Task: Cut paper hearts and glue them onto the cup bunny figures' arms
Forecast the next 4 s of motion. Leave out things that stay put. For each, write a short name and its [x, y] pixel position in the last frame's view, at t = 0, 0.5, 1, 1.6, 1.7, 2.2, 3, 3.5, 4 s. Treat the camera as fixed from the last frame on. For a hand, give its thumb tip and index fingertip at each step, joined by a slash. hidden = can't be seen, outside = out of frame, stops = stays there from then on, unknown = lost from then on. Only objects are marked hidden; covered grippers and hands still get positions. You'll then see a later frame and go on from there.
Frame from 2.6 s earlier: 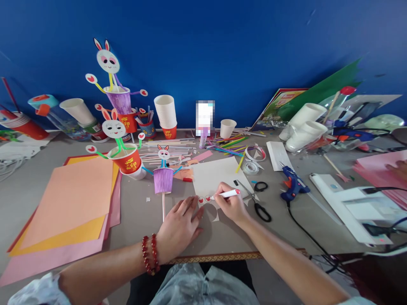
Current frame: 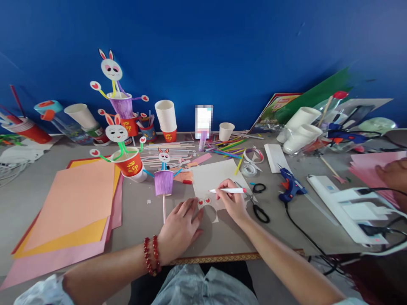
white marker with red tip: [229, 191] [227, 192] [228, 191] [246, 194] [247, 196] [236, 196] [230, 192] [235, 205] hidden
red marker cap: [188, 182] [188, 182] [188, 182] [188, 182] [188, 182] [192, 186] [203, 195] [208, 206] hidden
left hand: [204, 229]/[203, 209] [204, 230]/[203, 209] [203, 231]/[204, 209] [198, 211]/[200, 209] [189, 200]/[193, 200] [193, 181]/[195, 183] [204, 197]/[202, 200] [212, 213]/[206, 213] [174, 209]/[176, 207]
right hand: [218, 189]/[220, 193] [219, 193]/[222, 197] [219, 189]/[221, 194] [235, 189]/[232, 189] [237, 190]/[237, 192] [228, 190]/[229, 196] [218, 189]/[220, 196] [219, 199]/[220, 211] [216, 163]/[212, 161]

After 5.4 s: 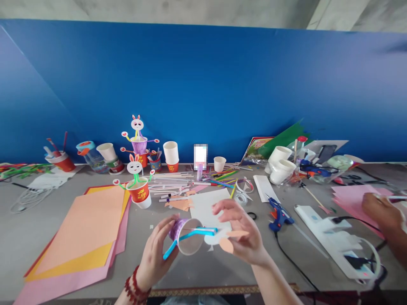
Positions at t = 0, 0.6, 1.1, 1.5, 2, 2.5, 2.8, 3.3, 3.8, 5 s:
purple cup bunny with blue straw arms: [187, 236] [186, 236] [196, 248] [191, 246] [194, 238] [185, 210] [187, 211] [183, 210] [186, 212] [186, 216]
left hand: [174, 241]/[175, 223] [173, 240]/[175, 224] [187, 269]/[181, 227] [192, 231]/[192, 221] [185, 250]/[189, 210] [183, 214]/[189, 205] [185, 215]/[192, 208] [183, 217]/[190, 208] [185, 218]/[190, 209] [185, 225]/[189, 211]
right hand: [222, 235]/[219, 222] [228, 251]/[222, 245] [206, 231]/[207, 218] [198, 223]/[203, 209] [207, 204]/[213, 195] [185, 248]/[185, 254] [187, 246]/[188, 258] [185, 253]/[186, 266] [185, 252]/[186, 266] [183, 254]/[184, 269]

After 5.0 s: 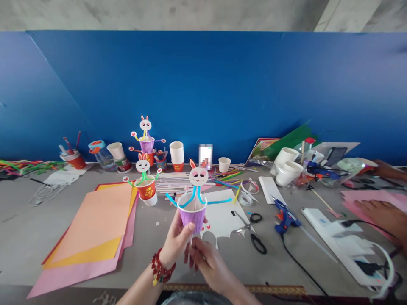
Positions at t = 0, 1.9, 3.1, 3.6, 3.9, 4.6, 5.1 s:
purple cup bunny with blue straw arms: [192, 213] [194, 227] [200, 231] [200, 234] [197, 232] [193, 231] [191, 231]
left hand: [191, 221]/[195, 209] [196, 240]/[194, 222] [173, 225]/[182, 221] [168, 222]/[178, 222] [188, 237]/[188, 209] [182, 232]/[182, 207] [181, 232]/[183, 206]
right hand: [190, 250]/[190, 264] [192, 243]/[190, 251] [200, 239]/[198, 212] [199, 241]/[201, 212] [195, 241]/[199, 213] [215, 228]/[215, 223] [214, 228]/[212, 224]

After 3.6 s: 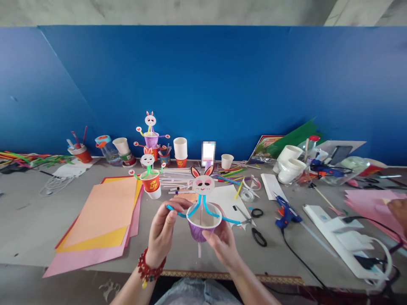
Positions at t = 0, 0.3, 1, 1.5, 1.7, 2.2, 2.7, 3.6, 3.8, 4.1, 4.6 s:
purple cup bunny with blue straw arms: [203, 223] [200, 221] [197, 220] [195, 220] [193, 219] [193, 221] [194, 221] [194, 220] [194, 219] stops
left hand: [173, 211]/[183, 211] [192, 225]/[192, 200] [186, 221]/[186, 198] [186, 221]/[187, 197] [183, 219]/[185, 196] [182, 219]/[187, 199] [182, 219]/[188, 201] [185, 225]/[186, 197] [187, 227]/[186, 198] [189, 230]/[185, 198] [188, 224]/[185, 196]
right hand: [202, 229]/[204, 203] [199, 229]/[202, 204] [218, 218]/[217, 213] [217, 218]/[215, 213] [213, 218]/[212, 215] [212, 217]/[211, 217] [212, 219]/[211, 212] [213, 216]/[210, 211] [213, 214]/[211, 211] [211, 213]/[210, 211] [210, 210]/[209, 210]

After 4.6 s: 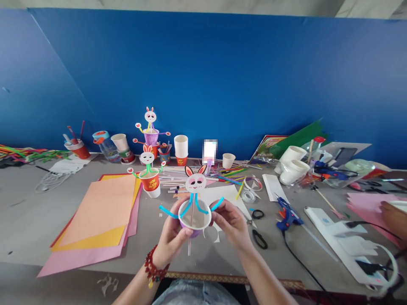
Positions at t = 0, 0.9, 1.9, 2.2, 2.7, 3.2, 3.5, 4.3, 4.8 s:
purple cup bunny with blue straw arms: [194, 219] [194, 217] [194, 214] [195, 215] [189, 213] [187, 215] [190, 215] [182, 216] [178, 213]
left hand: [189, 227]/[186, 197] [192, 219]/[189, 194] [198, 220]/[190, 193] [201, 224]/[191, 195] [193, 218]/[180, 191] [192, 218]/[174, 191] [194, 219]/[183, 193] [183, 209]/[175, 191] [179, 209]/[165, 191]
right hand: [213, 213]/[211, 213] [209, 214]/[209, 212] [209, 215]/[207, 211] [212, 208]/[210, 211] [197, 225]/[199, 210] [193, 225]/[195, 214] [194, 226]/[196, 215] [221, 218]/[218, 215] [218, 221]/[214, 220]

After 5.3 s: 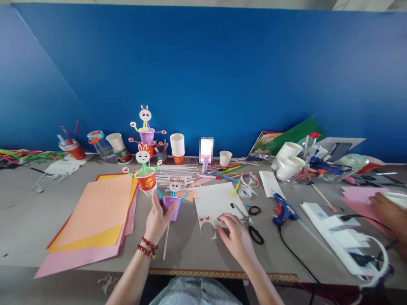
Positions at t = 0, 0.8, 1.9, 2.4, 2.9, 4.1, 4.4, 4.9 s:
left hand: [173, 202]/[157, 188] [183, 225]/[185, 212] [172, 205]/[160, 191] [190, 221]/[190, 206] [201, 216]/[200, 203] [201, 215]/[203, 207] stops
right hand: [221, 224]/[218, 222] [275, 230]/[273, 230] [238, 221]/[235, 217] [235, 223]/[232, 221] [221, 230]/[216, 223] [255, 215]/[252, 212] [258, 221]/[252, 216] [243, 197]/[239, 194]

